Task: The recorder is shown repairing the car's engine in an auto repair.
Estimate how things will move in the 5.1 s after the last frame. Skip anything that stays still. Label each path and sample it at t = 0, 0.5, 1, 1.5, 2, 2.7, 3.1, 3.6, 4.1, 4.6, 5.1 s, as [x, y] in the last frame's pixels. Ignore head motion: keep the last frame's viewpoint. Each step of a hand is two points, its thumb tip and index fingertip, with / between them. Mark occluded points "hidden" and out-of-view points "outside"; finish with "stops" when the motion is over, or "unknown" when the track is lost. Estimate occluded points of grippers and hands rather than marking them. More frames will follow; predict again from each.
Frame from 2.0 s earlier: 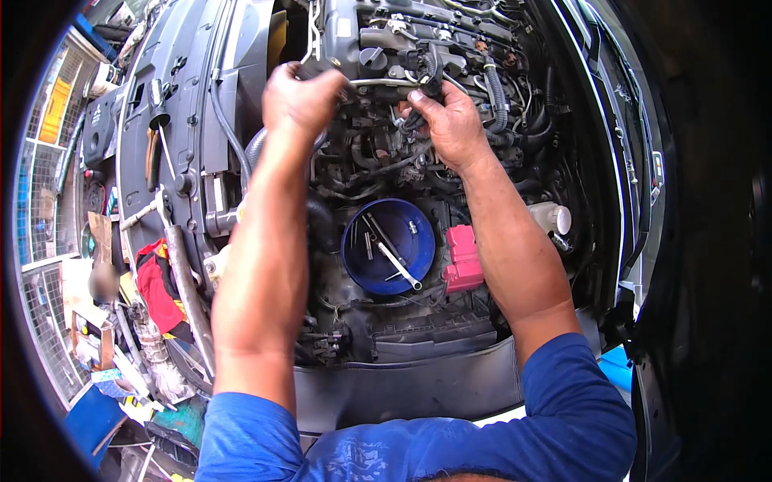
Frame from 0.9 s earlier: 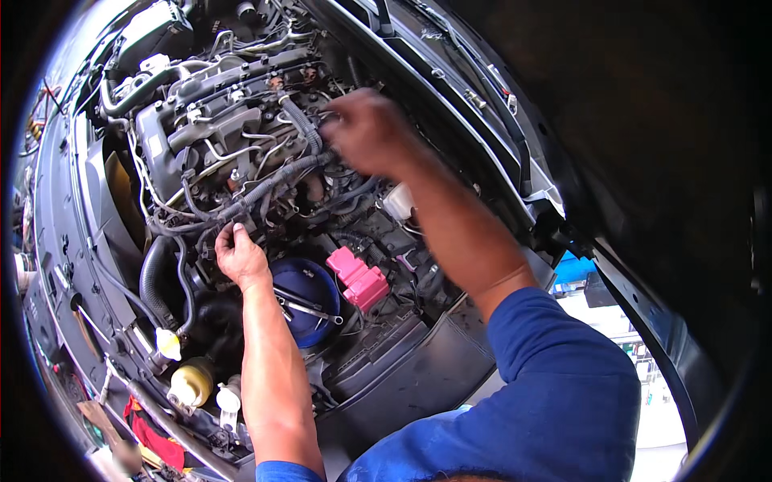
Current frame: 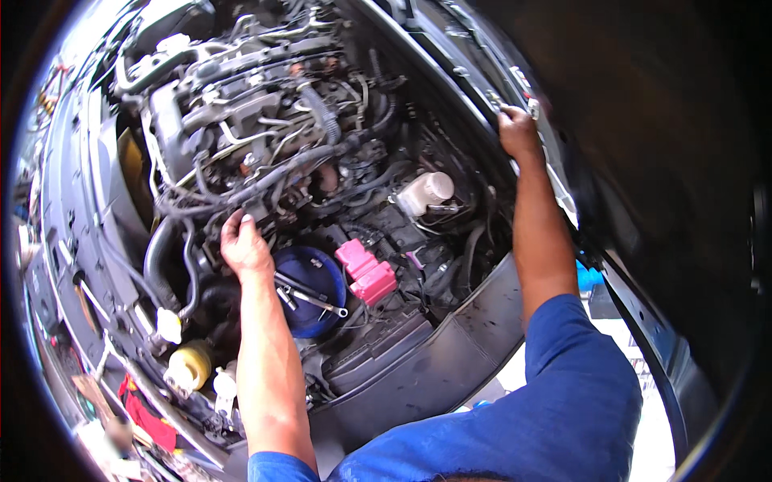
small silver socket tool: [497, 104] [330, 173] [258, 210] hidden hidden hidden hidden hidden hidden hidden hidden
left hand: [246, 214]/[241, 207] [247, 213]/[248, 205] [240, 206]/[248, 203] [232, 202]/[240, 206] [230, 196]/[235, 200] [237, 188]/[238, 189] [239, 185]/[239, 190] [240, 189]/[239, 187] [237, 190]/[238, 188] [237, 193]/[236, 184] [234, 199]/[233, 194]
right hand: [503, 110]/[502, 106] [350, 174]/[344, 161] [278, 210]/[273, 189] [486, 143]/[510, 98] [483, 136]/[504, 98] [485, 133]/[504, 97] [487, 135]/[505, 98] [487, 135]/[506, 99] [486, 135]/[505, 99] [481, 138]/[502, 102] [475, 132]/[503, 104]

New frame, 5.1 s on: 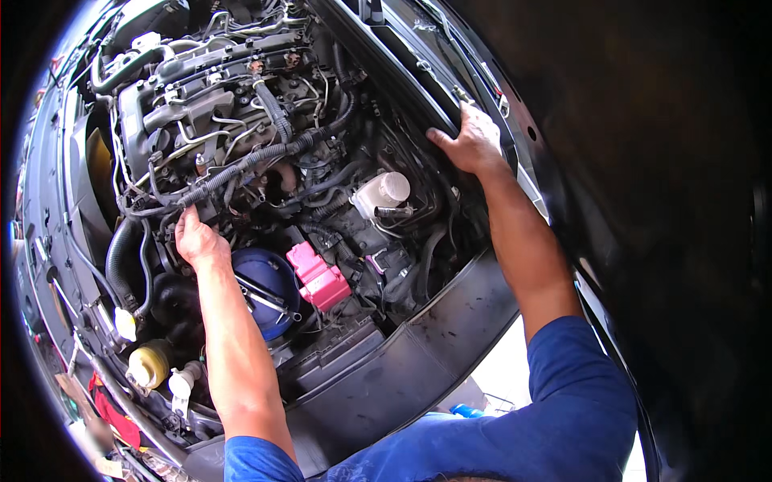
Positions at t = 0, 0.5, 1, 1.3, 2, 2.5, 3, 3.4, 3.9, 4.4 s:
small silver socket tool: hidden hidden [253, 206] [325, 204] [267, 224] hidden hidden hidden hidden hidden
left hand: [190, 200]/[190, 195] [196, 200]/[193, 195] [249, 219]/[231, 211] [316, 205]/[311, 193] [257, 221]/[255, 216] [194, 207]/[193, 201] [191, 211]/[197, 197] [188, 212]/[194, 196] [186, 208]/[190, 194] [182, 209]/[188, 194]
right hand: [434, 128]/[468, 99] [456, 100]/[460, 100] [475, 99]/[473, 98] [475, 100]/[475, 101] [424, 150]/[428, 114] [447, 127]/[465, 83] [445, 124]/[464, 82] stops

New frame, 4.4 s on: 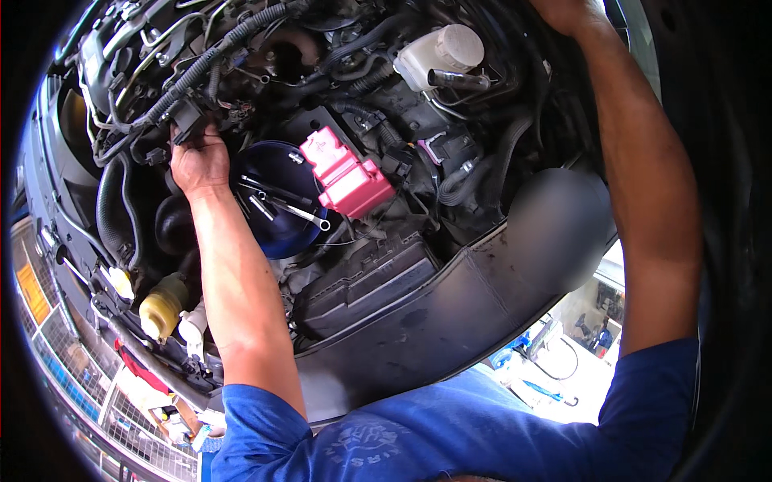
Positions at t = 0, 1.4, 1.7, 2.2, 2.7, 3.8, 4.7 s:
left hand: [171, 127]/[175, 108] [179, 122]/[180, 113] [187, 120]/[184, 110] [251, 195]/[250, 191] [269, 194]/[258, 180] [168, 127]/[156, 131] [166, 128]/[159, 126]

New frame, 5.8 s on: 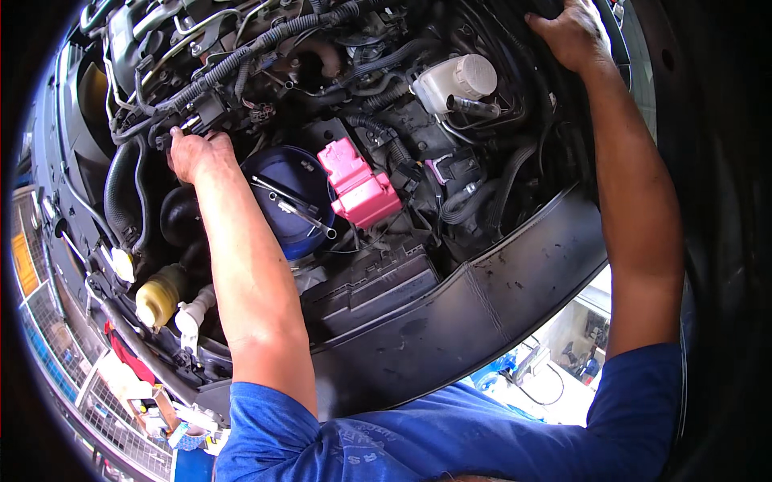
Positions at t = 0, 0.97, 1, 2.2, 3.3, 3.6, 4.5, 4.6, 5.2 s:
left hand: [168, 129]/[174, 121] [168, 126]/[163, 127] [169, 126]/[164, 126] [174, 127]/[166, 124] [180, 124]/[173, 123] [179, 122]/[173, 121] [182, 125]/[173, 123] [181, 123]/[171, 123] [180, 116]/[171, 119]

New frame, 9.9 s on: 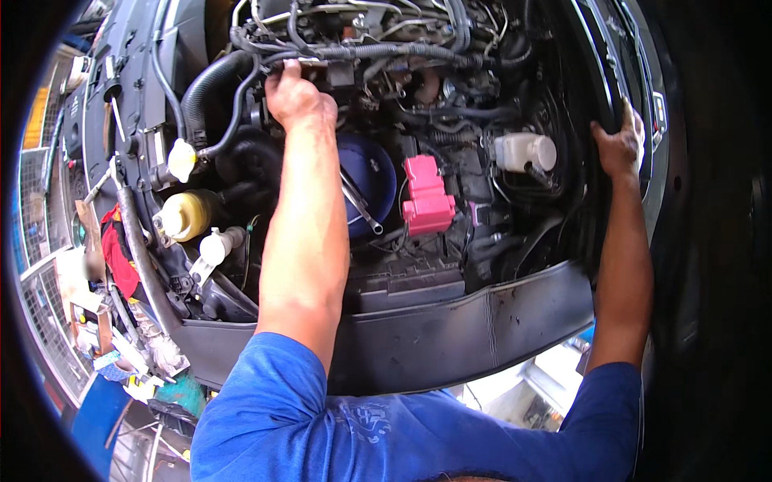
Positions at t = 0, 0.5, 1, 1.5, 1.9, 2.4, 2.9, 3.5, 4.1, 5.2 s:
chrome ratchet with extension bar: [106, 177] [106, 177] [106, 177] [106, 177] [117, 186] [87, 159] [155, 79] [342, 166] [330, 160] [311, 188]
long steel pipe: [140, 261] [140, 261] [140, 261] [148, 269] [159, 287] [131, 292] [143, 299] [147, 265] stops
short steel socket: hidden hidden hidden hidden hidden [160, 348] [166, 346] [141, 314] [119, 278] [307, 169]
left hand: [292, 59]/[285, 53] [289, 59]/[288, 50] [234, 135]/[225, 119] [165, 282]/[139, 263] [178, 302]/[151, 281] [171, 338]/[143, 318] [174, 335]/[153, 318] [163, 279]/[140, 266] [135, 275]/[119, 248] [297, 168]/[313, 160]
right hand: [597, 119]/[626, 96] [453, 174]/[441, 139] [371, 238]/[353, 204] [165, 239]/[164, 206] [129, 194]/[131, 179] [100, 173]/[110, 154] [115, 61]/[123, 52] [358, 177]/[354, 152] [338, 174]/[335, 151] [321, 204]/[305, 178]

